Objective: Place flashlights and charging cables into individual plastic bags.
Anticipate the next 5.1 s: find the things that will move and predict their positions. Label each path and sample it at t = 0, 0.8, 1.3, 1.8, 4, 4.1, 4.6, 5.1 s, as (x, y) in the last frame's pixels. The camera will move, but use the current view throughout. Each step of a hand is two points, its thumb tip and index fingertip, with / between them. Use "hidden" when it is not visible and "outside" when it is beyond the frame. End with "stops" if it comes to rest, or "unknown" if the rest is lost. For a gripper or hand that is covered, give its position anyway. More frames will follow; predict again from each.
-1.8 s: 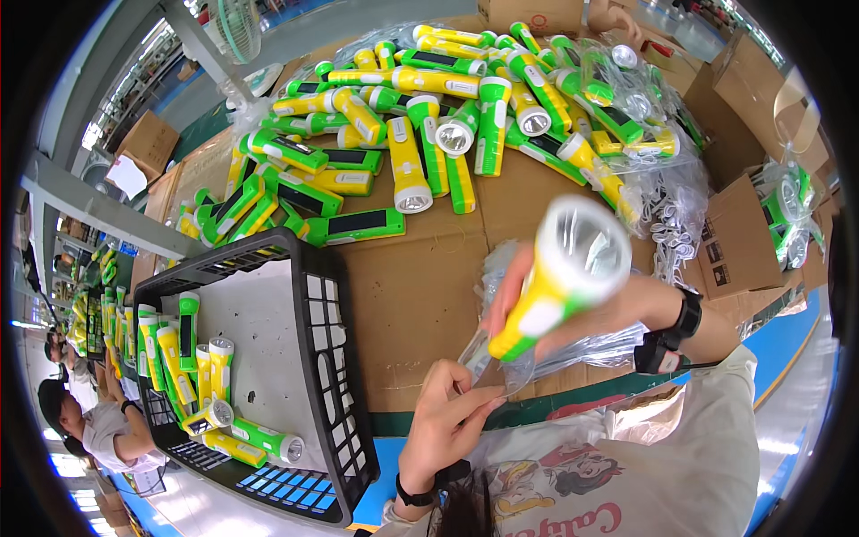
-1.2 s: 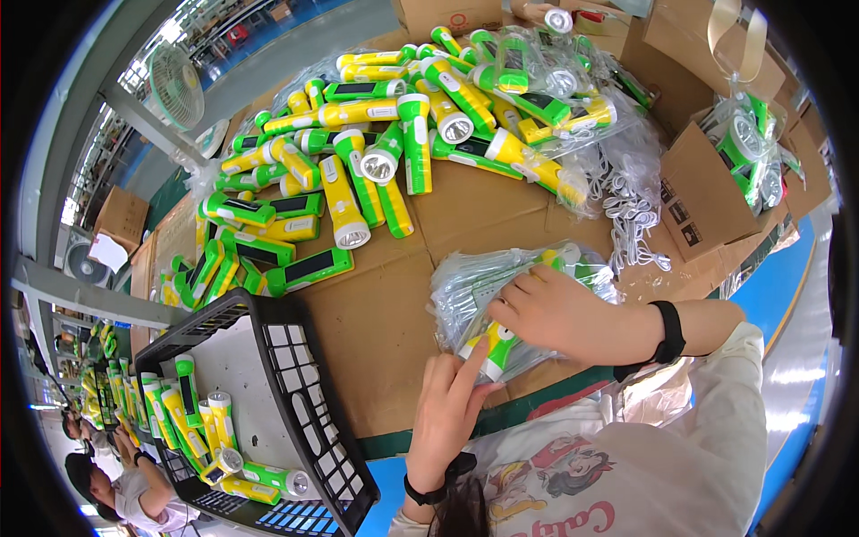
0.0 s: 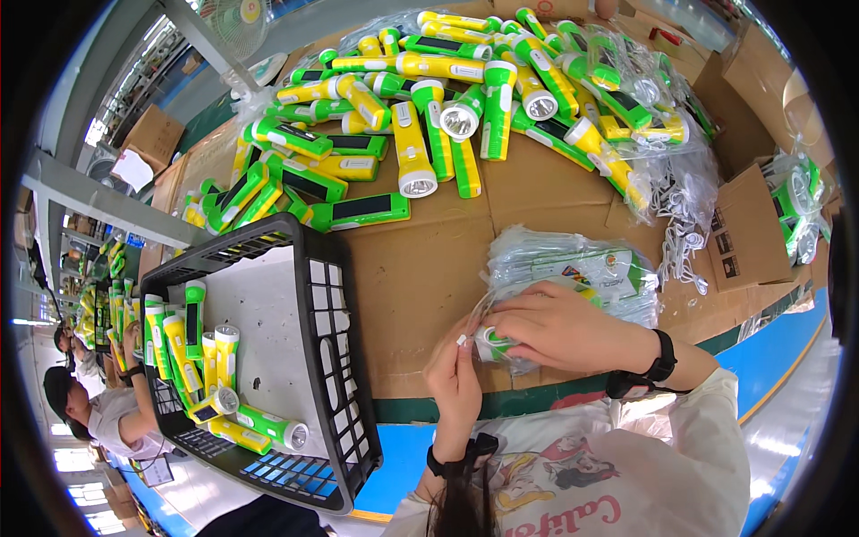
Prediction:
green and yellow flashlight: (521, 332) (507, 357) (501, 387) (515, 377) (523, 314) (526, 312) (575, 289) (641, 57)
clear plastic bag: (499, 329) (484, 348) (505, 389) (498, 373) (523, 302) (525, 299) (567, 279) (638, 52)
white charging cable: (481, 337) (478, 334) (478, 344) (478, 355) hidden hidden hidden hidden
left hand: (463, 342)/(469, 322) (414, 333)/(431, 330) (438, 343)/(466, 339) (359, 339)/(387, 342) (451, 330)/(451, 313) (451, 332)/(452, 314) (477, 325)/(474, 315) (485, 332)/(478, 317)
right hand: (518, 347)/(501, 331) (512, 339)/(498, 322) (458, 371)/(488, 350) (574, 381)/(587, 359) (560, 348)/(541, 308) (563, 348)/(542, 309) (630, 305)/(602, 265) (643, 76)/(641, 71)

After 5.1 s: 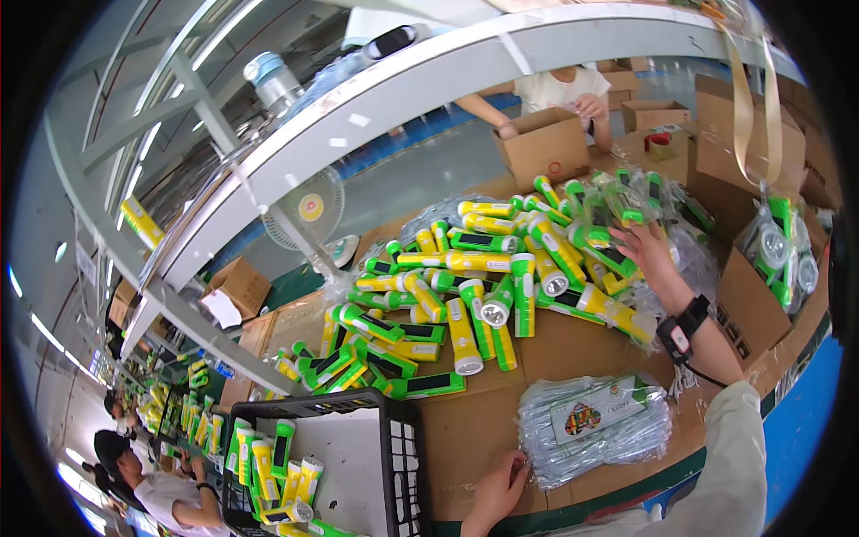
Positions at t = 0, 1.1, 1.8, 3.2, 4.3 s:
left hand: (529, 470)/(524, 460) (588, 469)/(567, 420) (583, 470)/(570, 424) unknown
right hand: (631, 222)/(633, 212) (577, 431)/(558, 410) unknown

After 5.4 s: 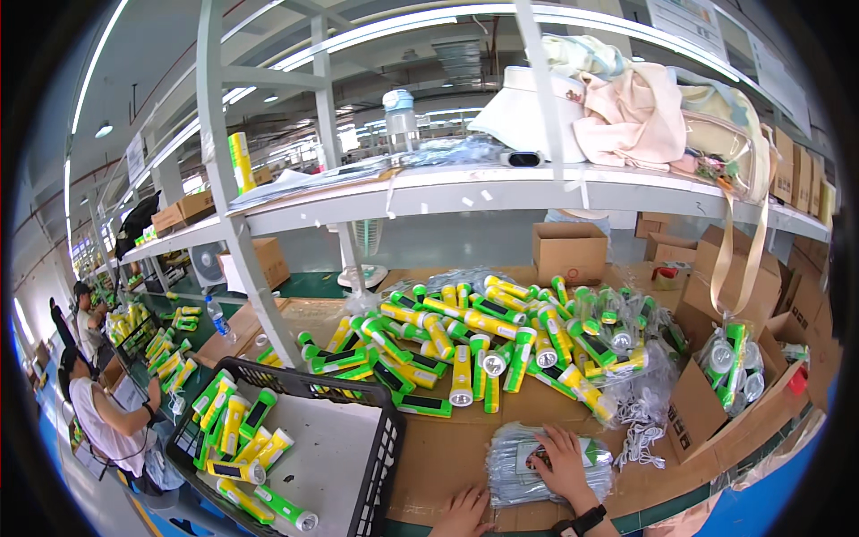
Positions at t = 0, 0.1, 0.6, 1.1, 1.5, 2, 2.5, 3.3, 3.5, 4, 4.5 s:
clear plastic bag: hidden hidden hidden hidden hidden hidden (524, 484) (486, 503) (480, 503) (536, 495) (523, 455)
left hand: (495, 526)/(485, 494) (493, 529)/(484, 496) (513, 513)/(525, 480) (527, 515)/(543, 489) (542, 510)/(551, 483) (546, 487)/(549, 456) (498, 500)/(494, 490) (460, 517)/(457, 511) (461, 517)/(458, 515) (513, 504)/(509, 502) (499, 461)/(500, 459)
right hand: (533, 460)/(539, 437) (531, 465)/(537, 440) (576, 485)/(571, 465) (583, 485)/(577, 472) (580, 478)/(575, 466) (574, 464)/(571, 455) (560, 480)/(554, 473) (510, 494)/(514, 485) (501, 493)/(489, 480) (562, 491)/(557, 482) (543, 449)/(550, 440)

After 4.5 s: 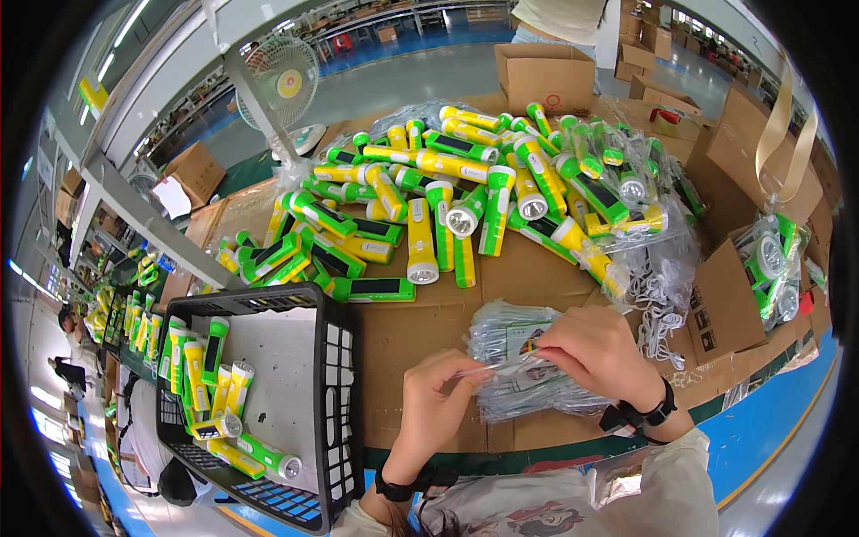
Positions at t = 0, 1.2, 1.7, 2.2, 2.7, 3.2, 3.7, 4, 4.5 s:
green and yellow flashlight: (495, 211) (495, 211) (495, 211) (495, 211) (495, 211) (496, 205) (517, 240) (503, 407) (549, 390)
clear plastic bag: (513, 367) (509, 394) (516, 398) (496, 435) (481, 407) (481, 416) (492, 399) (496, 385) (529, 410)
left hand: (482, 373)/(483, 369) (483, 398)/(484, 386) (493, 418)/(498, 402) (450, 438)/(445, 438) (445, 452)/(446, 446) (450, 455)/(452, 448) (462, 448)/(463, 439) (487, 443)/(489, 431) (499, 446)/(501, 428)
right hand: (540, 360)/(549, 349) (518, 398)/(529, 386) (527, 392)/(517, 371) (525, 398)/(534, 391) (512, 206)/(506, 221) (510, 199)/(500, 213) (533, 248)/(524, 231) (507, 430)/(490, 393) (553, 406)/(542, 387)

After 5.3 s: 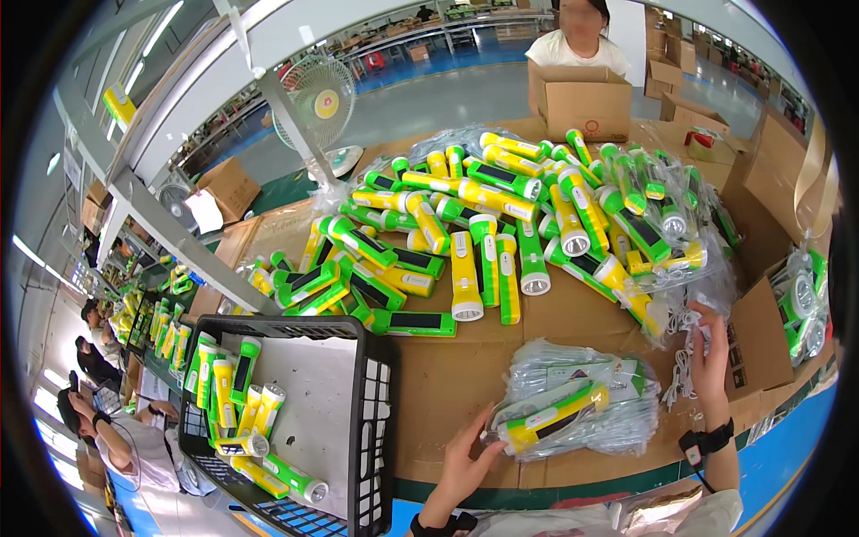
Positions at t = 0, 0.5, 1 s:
green and yellow flashlight: (553, 416) (556, 420) (521, 415)
clear plastic bag: (548, 416) (532, 429) (496, 409)
white charging cable: (695, 326) (501, 430) (496, 409)
left hand: (503, 441)/(489, 410) (494, 433)/(504, 413) (412, 412)/(431, 412)
right hand: (688, 338)/(691, 329) (535, 427)/(523, 416) (564, 426)/(567, 392)

